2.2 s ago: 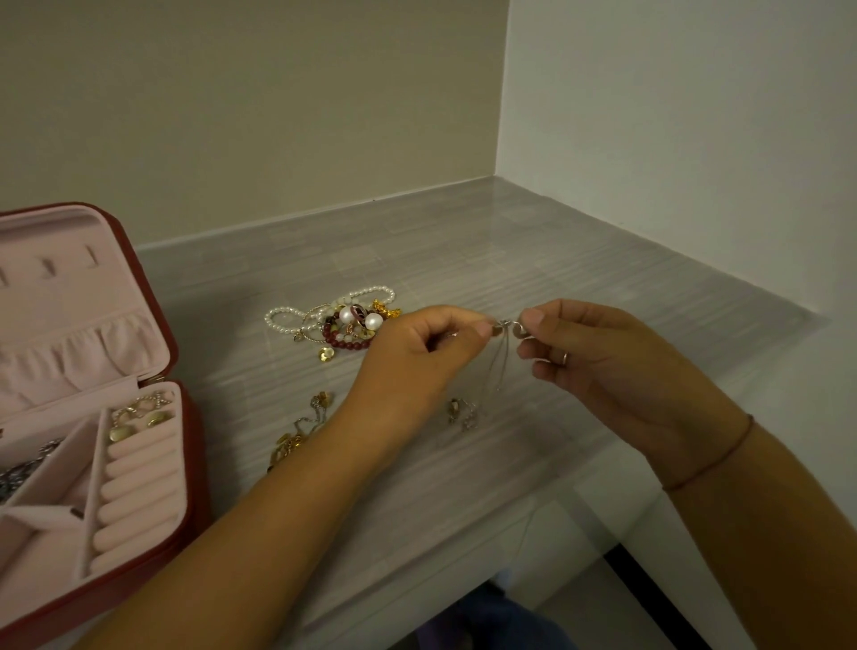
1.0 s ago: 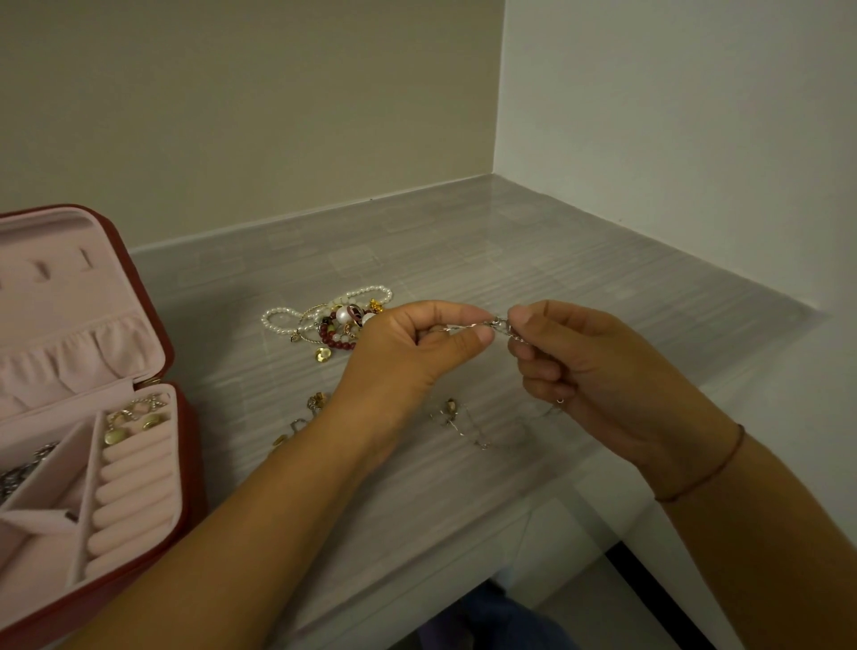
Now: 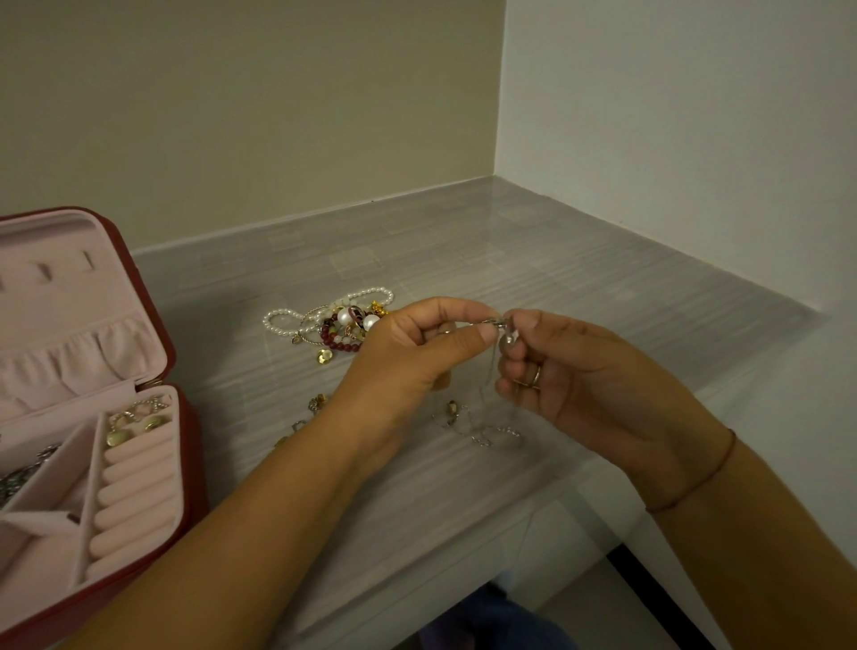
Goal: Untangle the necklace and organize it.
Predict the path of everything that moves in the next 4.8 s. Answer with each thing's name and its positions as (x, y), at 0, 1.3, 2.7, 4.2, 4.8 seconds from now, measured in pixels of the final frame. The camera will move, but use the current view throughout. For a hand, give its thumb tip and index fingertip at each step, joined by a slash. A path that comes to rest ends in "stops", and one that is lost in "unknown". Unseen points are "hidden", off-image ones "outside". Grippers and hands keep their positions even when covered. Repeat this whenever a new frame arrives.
thin silver chain necklace with pendants: (502, 338) (499, 339) (474, 341) (484, 342) (493, 350)
left hand: (504, 337)/(508, 321) (489, 323)/(505, 351) (486, 312)/(498, 319) (476, 301)/(493, 329) (485, 309)/(473, 318)
right hand: (516, 322)/(497, 329) (507, 326)/(498, 325) (487, 294)/(475, 284) (494, 349)/(493, 332) (491, 324)/(493, 326)

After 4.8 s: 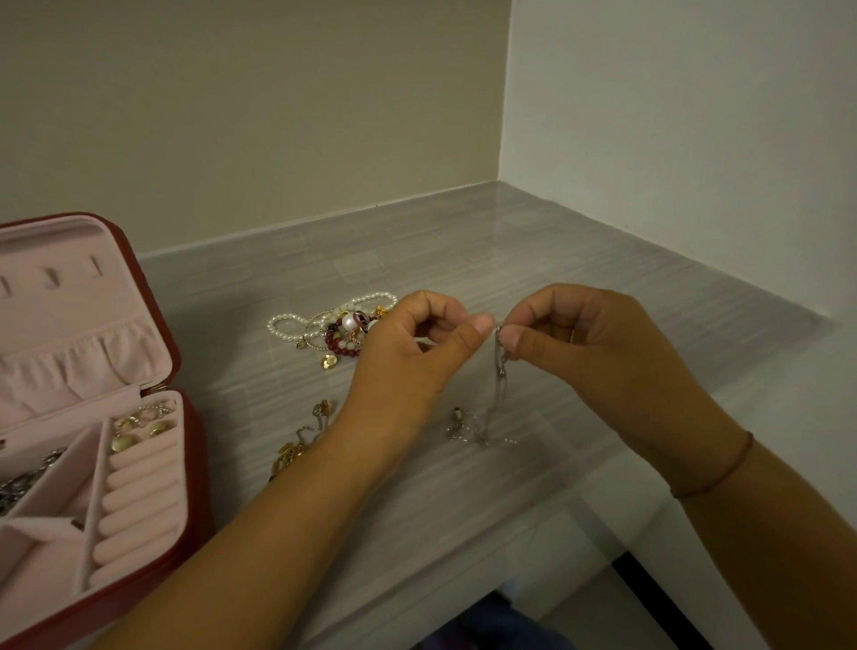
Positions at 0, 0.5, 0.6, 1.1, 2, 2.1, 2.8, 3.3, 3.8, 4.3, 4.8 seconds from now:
thin silver chain necklace with pendants: (499, 357) (498, 368) (499, 368) (490, 365) (491, 354) (480, 354) (483, 363) (500, 386) (489, 358) (456, 400) (466, 408)
left hand: (492, 315)/(479, 325) (499, 333)/(505, 335) (498, 332)/(504, 342) (485, 330)/(495, 337) (488, 341)/(482, 345) (482, 337)/(476, 342) (483, 350)/(479, 350) (508, 363)/(492, 369) (472, 349)/(463, 350) (453, 337)/(444, 335) (481, 335)/(464, 355)
right hand: (497, 330)/(500, 332) (495, 340)/(495, 335) (497, 340)/(496, 341) (488, 333)/(485, 342) (499, 329)/(514, 333) (501, 328)/(506, 329) (492, 351)/(488, 358) (497, 354)/(506, 375) (525, 306)/(521, 335) (534, 303)/(538, 319) (472, 358)/(462, 378)

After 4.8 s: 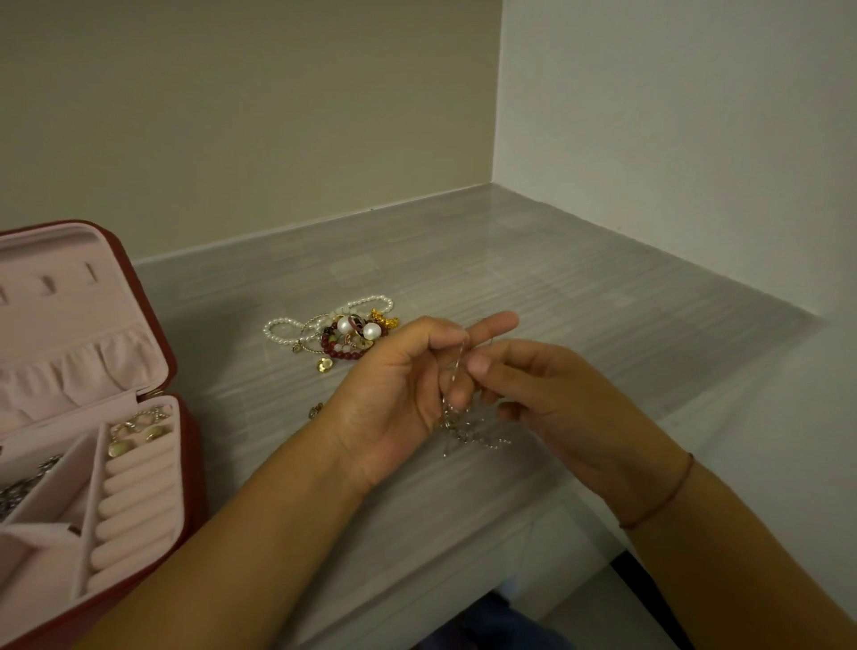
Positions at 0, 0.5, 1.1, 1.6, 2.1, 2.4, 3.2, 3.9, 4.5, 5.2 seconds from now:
thin silver chain necklace with pendants: (459, 409) (499, 337) (472, 374) (513, 374) (518, 384) (503, 407) (477, 360) (463, 378) (496, 355) (508, 368)
left hand: (473, 337)/(456, 356) (448, 310)/(448, 326) (437, 313)/(451, 334) (461, 357)/(461, 318) (465, 393)/(481, 350) (511, 378)/(501, 379) (430, 293)/(463, 331) (424, 278)/(498, 333) (420, 288)/(469, 329) (394, 275)/(439, 320)
right hand: (465, 359)/(455, 380) (572, 281)/(569, 289) (551, 281)/(547, 288) (635, 245)/(624, 242) (621, 279)/(566, 259) (590, 285)/(533, 264) (605, 313)/(550, 297) (516, 367)/(509, 351) (507, 346)/(481, 366) (526, 341)/(509, 368)

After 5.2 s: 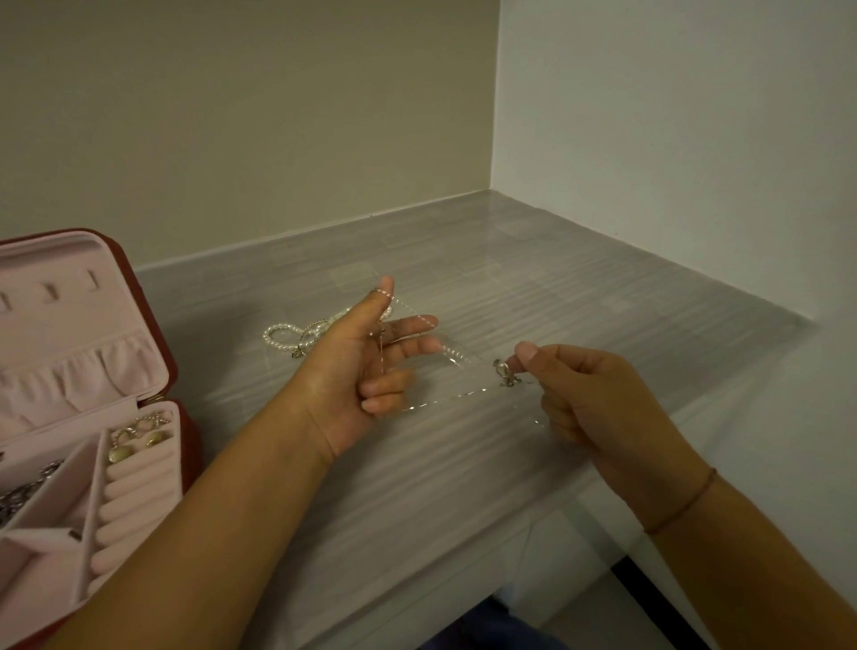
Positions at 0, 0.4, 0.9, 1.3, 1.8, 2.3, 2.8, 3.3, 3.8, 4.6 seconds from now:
thin silver chain necklace with pendants: (505, 373) (511, 368) (526, 368) (526, 362) (555, 342) (539, 360) (563, 368) (593, 358) (508, 360) (478, 350)
left hand: (393, 282)/(437, 325) (400, 295)/(431, 313) (398, 339)/(420, 305) (422, 352)/(432, 324) (439, 361)/(444, 355) (450, 374)/(479, 366) (460, 402)/(469, 401) (411, 344)/(422, 357) (504, 350)/(515, 350) (479, 344)/(495, 346)
right hand: (522, 346)/(506, 373) (526, 377)/(514, 376) (586, 372)/(569, 373) (593, 350)/(569, 347) (608, 312)/(602, 312) (616, 316)/(609, 323) (677, 282)/(672, 279) (623, 292)/(584, 270) (512, 295)/(470, 272) (489, 327)/(483, 342)

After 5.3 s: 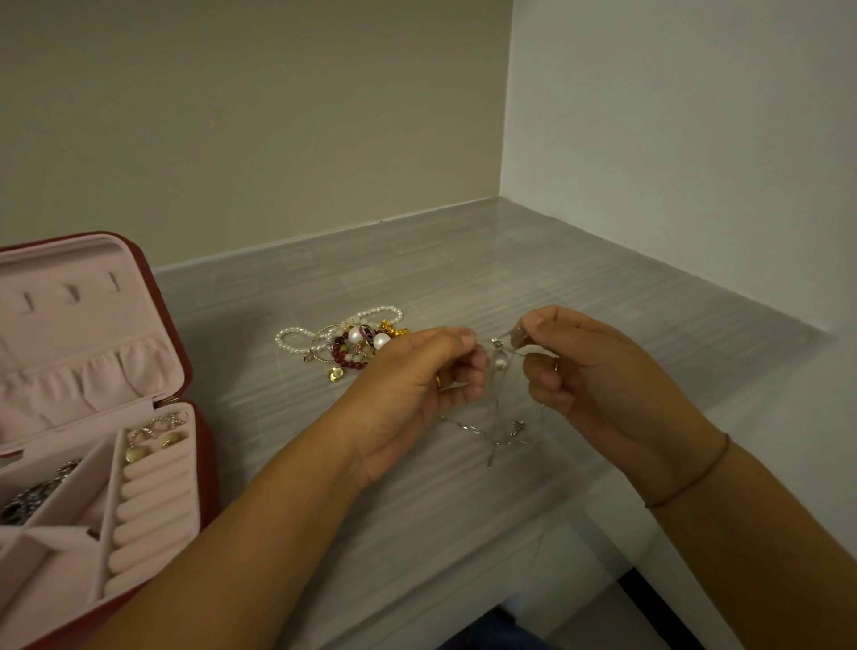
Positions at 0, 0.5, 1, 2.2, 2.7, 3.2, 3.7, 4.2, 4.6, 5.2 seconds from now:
thin silver chain necklace with pendants: (499, 360) (505, 360) (506, 365) (541, 413) (528, 423) (536, 334) (496, 367) (515, 391) (515, 405) (512, 404)
left hand: (477, 342)/(487, 345) (453, 307)/(463, 320) (460, 312)/(456, 334) (367, 262)/(413, 318) (344, 265)/(407, 318) (350, 277)/(402, 339) (317, 276)/(364, 329) (370, 295)/(386, 348) (399, 354)/(410, 374) (429, 373)/(446, 363)
right hand: (520, 323)/(518, 336) (532, 328)/(510, 338) (540, 305)/(536, 329) (537, 396)/(517, 382) (531, 413)/(525, 423) (584, 318)/(581, 328) (710, 274)/(707, 286) (701, 337)/(638, 315) (635, 363)/(616, 360) (509, 402)/(497, 386)

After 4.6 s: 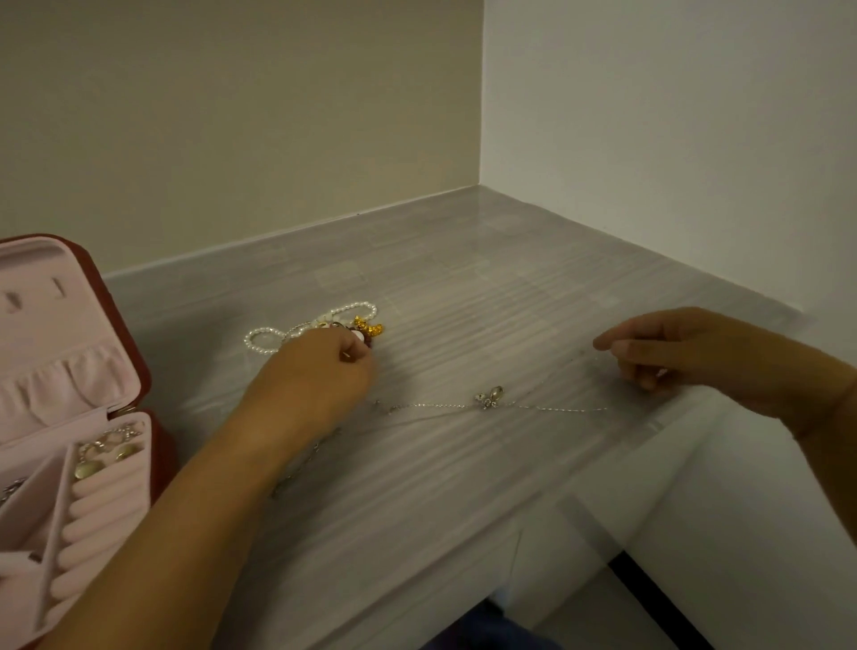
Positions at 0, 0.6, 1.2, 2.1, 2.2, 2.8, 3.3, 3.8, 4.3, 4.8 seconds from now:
thin silver chain necklace with pendants: (489, 399) (486, 398) (479, 377) (466, 376) (461, 380) (448, 369) (458, 355) (466, 356) (476, 356) (474, 366)
left hand: (367, 352)/(380, 372) (400, 370)/(418, 359) (473, 385)/(486, 373) (472, 360)/(457, 392) (469, 360)/(465, 390) (445, 363)/(445, 379) (456, 352)/(442, 371) (466, 357)/(465, 384) (477, 370)/(485, 379) (488, 375)/(492, 378)
right hand: (610, 351)/(592, 350) (483, 397)/(471, 380) (484, 371)/(476, 368) (483, 370)/(464, 368) (476, 374)/(462, 373) (475, 365)/(472, 358) (479, 374)/(480, 358) (480, 355)/(472, 365) (474, 363)/(481, 357) (481, 372)/(474, 362)

